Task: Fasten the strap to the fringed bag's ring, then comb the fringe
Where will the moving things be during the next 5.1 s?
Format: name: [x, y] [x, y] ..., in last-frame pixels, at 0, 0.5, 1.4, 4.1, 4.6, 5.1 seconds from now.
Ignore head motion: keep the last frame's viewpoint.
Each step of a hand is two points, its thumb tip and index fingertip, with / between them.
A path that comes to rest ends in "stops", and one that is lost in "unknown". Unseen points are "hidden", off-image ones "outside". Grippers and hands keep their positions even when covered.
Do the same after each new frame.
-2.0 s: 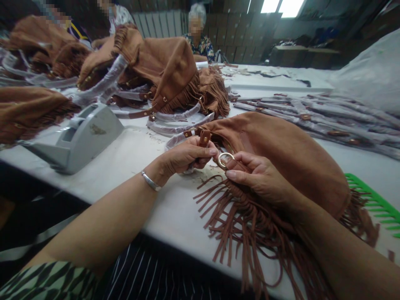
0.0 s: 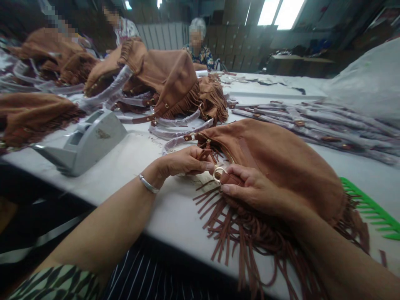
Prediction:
brown fringed suede bag: [275, 173] [276, 173] [282, 171] hidden hidden [287, 170]
plastic-wrapped bag strap: [166, 150] [172, 150] [170, 149] hidden hidden [181, 153]
left hand: [216, 168]/[213, 172] [225, 171]/[219, 176] [222, 159]/[220, 152] unknown
right hand: [222, 188]/[226, 187] [226, 185]/[225, 181] [234, 172]/[237, 172] unknown

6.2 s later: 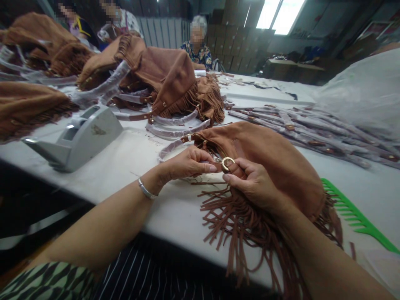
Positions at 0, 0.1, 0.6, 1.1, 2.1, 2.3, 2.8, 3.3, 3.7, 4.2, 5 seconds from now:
plastic-wrapped bag strap: [162, 156] [162, 156] [163, 157] [168, 157] [174, 155] [176, 155] [177, 154] [176, 154] [177, 154] [180, 154] [168, 150]
left hand: [217, 170]/[216, 172] [218, 170]/[218, 172] [221, 161]/[215, 165] [225, 159]/[222, 162] [231, 164]/[227, 167] [229, 163]/[225, 166] [225, 158]/[225, 161] [228, 159]/[224, 163] [228, 158]/[225, 162] [231, 159]/[227, 164] [220, 169]/[216, 171]
right hand: [224, 176]/[230, 176] [223, 176]/[230, 176] [225, 173]/[229, 173] [226, 170]/[230, 171] [227, 169]/[228, 172] [228, 169]/[229, 172] [227, 169]/[228, 172] [225, 171]/[227, 171] [226, 169]/[228, 171] [228, 167]/[230, 169] [218, 181]/[215, 163]

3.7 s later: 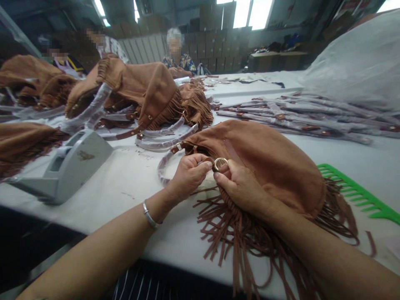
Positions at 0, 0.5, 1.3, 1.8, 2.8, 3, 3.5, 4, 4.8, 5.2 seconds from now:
brown fringed suede bag: [264, 171] [263, 170] [260, 172] [261, 171] [255, 171] stops
plastic-wrapped bag strap: [161, 167] [164, 167] [150, 165] [151, 165] [146, 167] [145, 168] [145, 167] stops
left hand: [215, 161]/[213, 166] [218, 162]/[216, 168] [208, 175]/[206, 177] [210, 179]/[205, 181] [201, 167]/[196, 174] [202, 167]/[196, 172] [203, 169]/[196, 175] [202, 171]/[199, 176] [200, 181]/[196, 183] [200, 184]/[195, 187]
right hand: [217, 173]/[220, 174] [218, 171]/[221, 173] [209, 188]/[203, 168] [209, 190]/[202, 167] [210, 184]/[208, 178] [208, 188]/[209, 187] [205, 189]/[207, 187] [204, 191]/[211, 198] [203, 190]/[210, 201] [203, 186]/[210, 199]

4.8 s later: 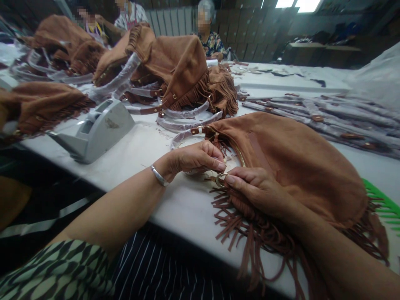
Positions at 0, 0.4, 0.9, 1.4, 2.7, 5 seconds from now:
brown fringed suede bag: [289, 171] [290, 171] [291, 172] [297, 169] [298, 180] hidden
plastic-wrapped bag strap: [174, 142] [173, 141] [171, 143] [179, 144] [182, 149] [196, 152]
left hand: [226, 168]/[219, 170] [225, 171]/[218, 174] [227, 183]/[218, 186] [247, 169]/[237, 178] [248, 168]/[237, 171] unknown
right hand: [227, 178]/[231, 190] [227, 174]/[231, 188] [232, 177]/[234, 190] [248, 160]/[245, 171] [333, 143]/[345, 134] unknown

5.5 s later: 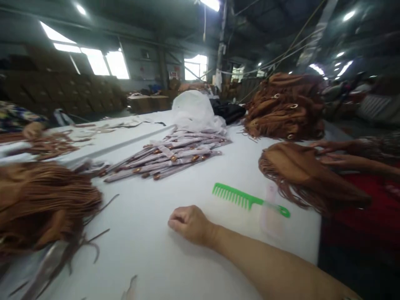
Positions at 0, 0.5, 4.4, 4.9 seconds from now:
brown fringed suede bag: [303, 173] [303, 173] [322, 158] [372, 138]
right hand: [170, 222]/[170, 227] [168, 228]/[167, 230] [262, 160]/[262, 157] outside

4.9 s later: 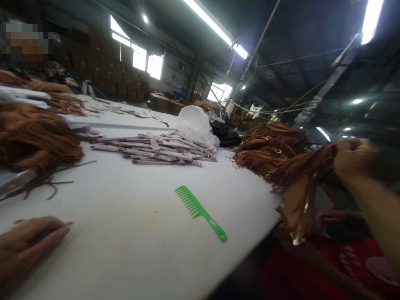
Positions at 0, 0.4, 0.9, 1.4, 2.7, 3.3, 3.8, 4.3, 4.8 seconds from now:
brown fringed suede bag: [303, 187] [231, 208] [72, 253] [93, 250] [96, 271] [110, 261] [119, 250] stops
green wide-tooth comb: [200, 212] [200, 212] [202, 206] [201, 207] [221, 189] [172, 202] [199, 183] [207, 185] [180, 187]

